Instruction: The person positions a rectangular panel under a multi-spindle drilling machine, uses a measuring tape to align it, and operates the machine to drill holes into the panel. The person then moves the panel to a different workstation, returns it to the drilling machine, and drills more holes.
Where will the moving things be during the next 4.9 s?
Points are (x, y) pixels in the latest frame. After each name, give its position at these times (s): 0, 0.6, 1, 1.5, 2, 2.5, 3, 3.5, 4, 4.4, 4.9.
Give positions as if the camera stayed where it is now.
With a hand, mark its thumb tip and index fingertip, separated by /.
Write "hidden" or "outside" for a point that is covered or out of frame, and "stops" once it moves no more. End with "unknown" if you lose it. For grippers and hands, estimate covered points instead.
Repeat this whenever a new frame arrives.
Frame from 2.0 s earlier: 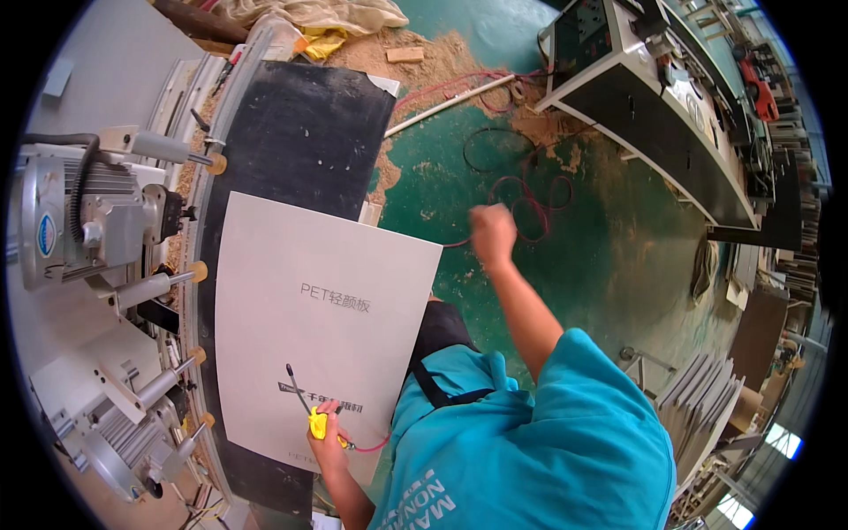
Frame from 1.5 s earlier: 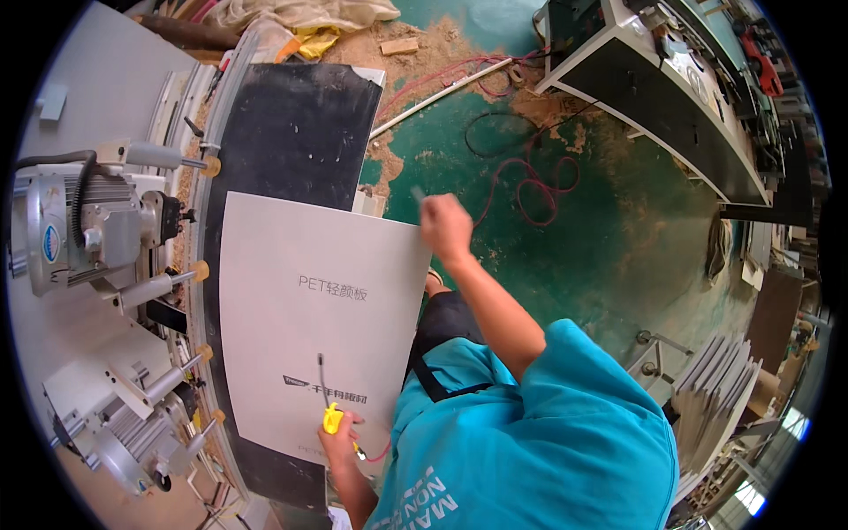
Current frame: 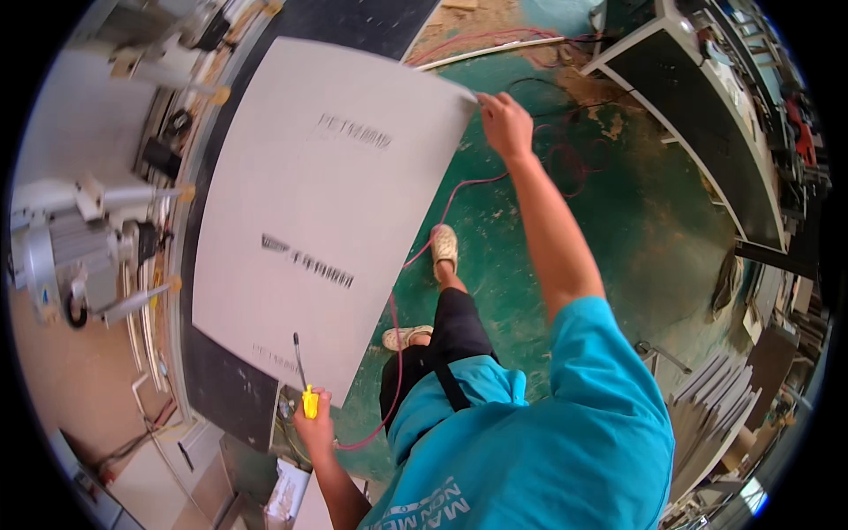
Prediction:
yellow air blow gun with pink hose: (310, 401) (301, 469) (322, 471) (350, 450) (370, 457) (423, 468) (422, 476) (435, 480) (424, 476) (399, 472) (402, 473)
small metal scraper blade: (474, 97) (361, 168) (273, 240) (193, 324) (177, 337) (203, 303) (206, 307) (209, 311) (213, 315) hidden hidden
left hand: (324, 394)/(322, 394) (309, 464)/(310, 460) (329, 469)/(333, 470) (359, 453)/(362, 453) (371, 452)/(377, 454) (422, 461)/(428, 462) (421, 471)/(428, 471) (432, 474)/(440, 474) (422, 470)/(427, 472) (395, 465)/(400, 466) (400, 466)/(404, 467)
right hand: (488, 106)/(480, 98) (348, 438)/(344, 435) (353, 383)/(349, 381) (206, 326)/(199, 324) (179, 325)/(173, 326) (207, 306)/(204, 301) (220, 323)/(218, 326) (199, 299)/(201, 296) (216, 312)/(218, 311) (409, 403)/(406, 400) (417, 400)/(415, 399)

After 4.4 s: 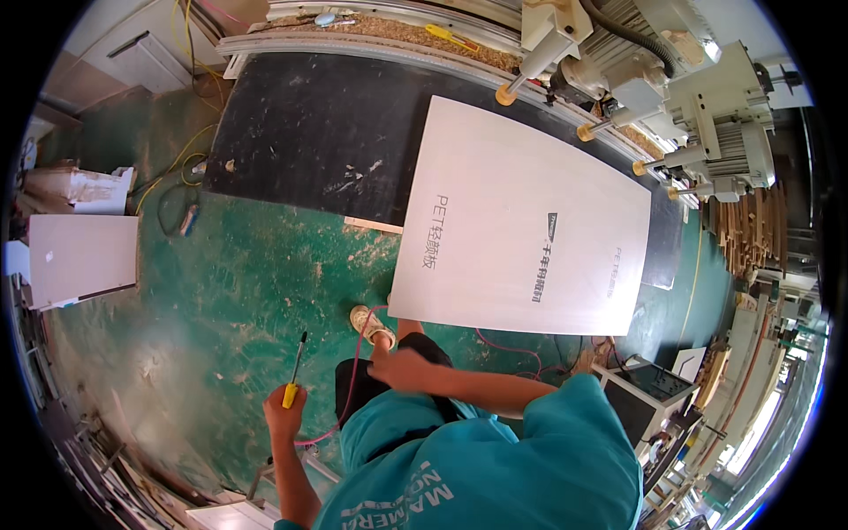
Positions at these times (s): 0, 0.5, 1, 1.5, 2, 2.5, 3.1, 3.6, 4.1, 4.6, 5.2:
white rectangular panel with central logo: (533, 228) (533, 228) (533, 228) (533, 228) (543, 238) (607, 245) (567, 247) (538, 250) (515, 251) (494, 238) (247, 358)
yellow air blow gun with pink hose: (289, 395) (290, 399) (258, 375) (408, 314) (541, 410) (677, 378) (642, 387) (621, 333) (657, 233) (661, 240) hidden
left hand: (301, 389)/(295, 391) (304, 395)/(298, 397) (265, 382)/(263, 377) (411, 352)/(407, 305) (477, 312)/(499, 285) (534, 304)/(569, 276) (495, 307)/(539, 292) (462, 312)/(480, 297) (400, 319)/(399, 307) (401, 324)/(406, 322) (252, 441)/(241, 420)
right hand: (387, 371)/(384, 365) (387, 374)/(384, 371) (719, 18)/(719, 13) (427, 354)/(444, 303) (565, 419)/(558, 412) (674, 383)/(662, 377) (649, 407)/(636, 400) (627, 342)/(618, 338) (661, 234)/(674, 224) (646, 191)/(637, 191) (535, 257)/(487, 237)

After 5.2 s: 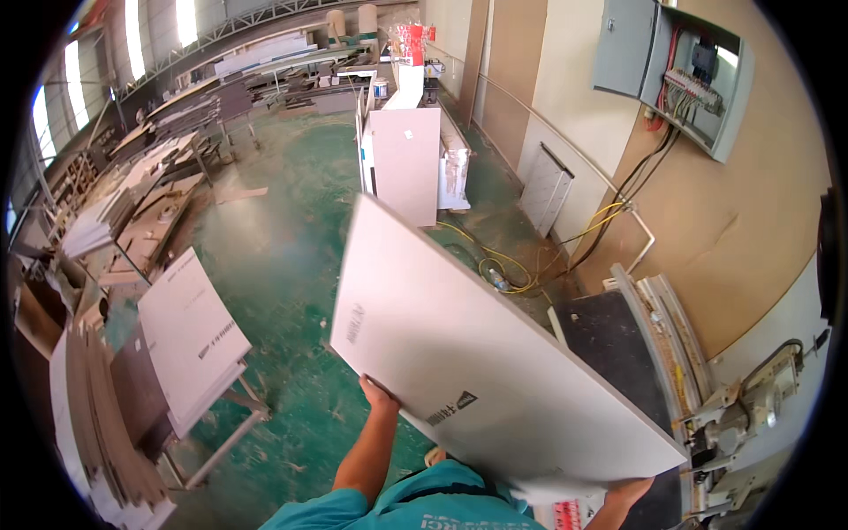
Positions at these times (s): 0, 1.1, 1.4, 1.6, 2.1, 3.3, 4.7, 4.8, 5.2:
white rectangular panel with central logo: (474, 368) (290, 249) (279, 215) (281, 195) (275, 185) (325, 102) (327, 112) (328, 109) (343, 109)
right hand: (657, 460)/(647, 443) (409, 149)/(399, 158) (382, 134)/(373, 142) (371, 123)/(363, 131) (344, 107)/(339, 116) (319, 114)/(319, 111) (330, 122)/(331, 123) (329, 119)/(330, 120) (337, 120)/(338, 121)

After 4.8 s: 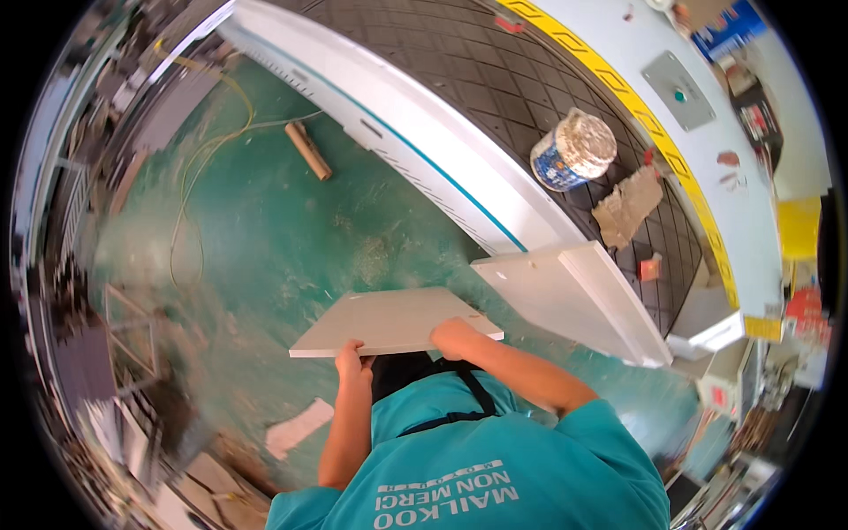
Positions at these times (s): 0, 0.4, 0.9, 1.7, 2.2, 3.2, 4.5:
white rectangular panel with central logo: (394, 322) (411, 259) (427, 201) (438, 188) (447, 180) (458, 230) hidden
left hand: (359, 342)/(356, 336) (365, 265)/(361, 261) (388, 209)/(385, 209) (408, 180)/(407, 182) (441, 175)/(440, 185) (443, 284)/(441, 284) (640, 420)/(639, 415)
right hand: (448, 348)/(446, 345) (434, 305)/(435, 303) (439, 258)/(442, 258) (454, 235)/(453, 237) (429, 269)/(435, 265) (414, 454)/(418, 449) outside

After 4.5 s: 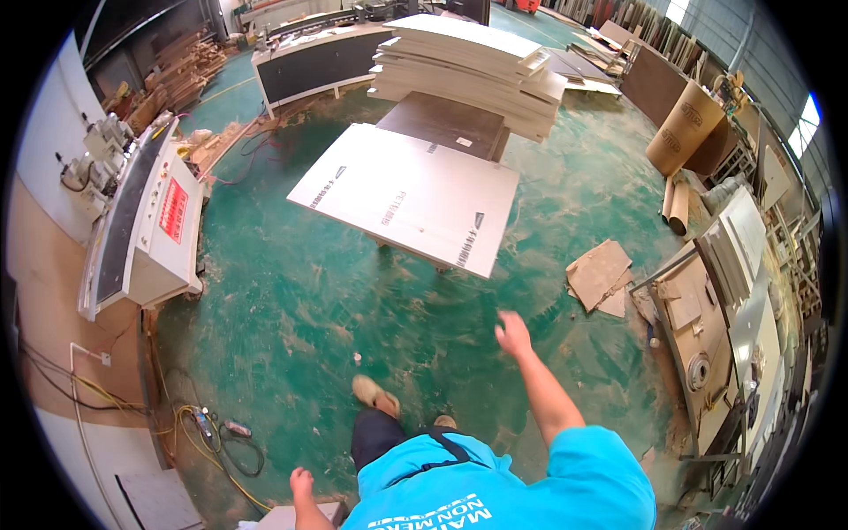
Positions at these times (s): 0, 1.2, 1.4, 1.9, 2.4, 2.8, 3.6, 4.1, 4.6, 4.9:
white rectangular panel with logos at both ends: (404, 196) (384, 199) (370, 189) (256, 153) (186, 160) (154, 182) (148, 192) stops
yellow air blow gun with pink hose: hidden hidden hidden (152, 133) (152, 133) (152, 133) (159, 133) (168, 125) (152, 150) (124, 185)
left hand: (305, 468)/(302, 463) (296, 183)/(288, 197) (282, 186)/(274, 198) (196, 192)/(199, 207) (148, 228)/(156, 238) (138, 246)/(147, 252) (174, 169)/(179, 177) (181, 157)/(185, 161) (155, 223)/(161, 230) (162, 227)/(164, 230)
right hand: (497, 328)/(501, 312) (486, 291)/(478, 311) (480, 274)/(474, 294) (365, 143)/(366, 157) (251, 112)/(258, 120) (188, 132)/(197, 135) (166, 134)/(161, 138) (172, 126)/(175, 129) (157, 151)/(161, 150) (128, 190)/(131, 188)

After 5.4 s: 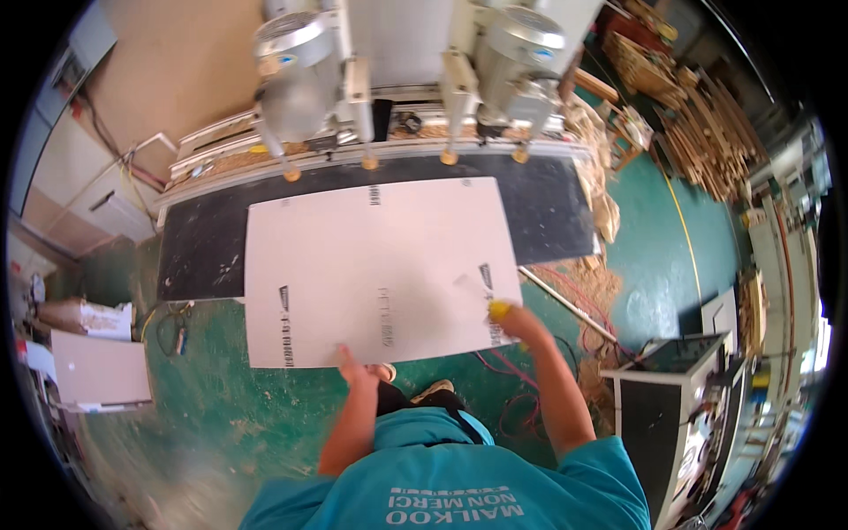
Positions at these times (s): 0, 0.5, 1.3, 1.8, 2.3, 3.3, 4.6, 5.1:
yellow air blow gun with pink hose: (498, 311) (538, 381) (301, 365) (342, 322) (342, 316) (216, 368) (229, 384) (283, 435)
small metal scraper blade: hidden hidden hidden (324, 135) (495, 177) hidden hidden hidden
left hand: (344, 342)/(353, 343) (446, 370)/(442, 369) (317, 371)/(306, 368) (360, 328)/(347, 333) (358, 324)/(344, 328) (233, 370)/(229, 372) (247, 381)/(244, 385) (298, 429)/(294, 433)
right hand: (488, 322)/(496, 322) (523, 387)/(530, 379) (365, 120)/(367, 97) (344, 142)/(337, 136) (493, 183)/(492, 184) (262, 210)/(262, 208) (254, 275)/(256, 275) (260, 299)/(263, 298)

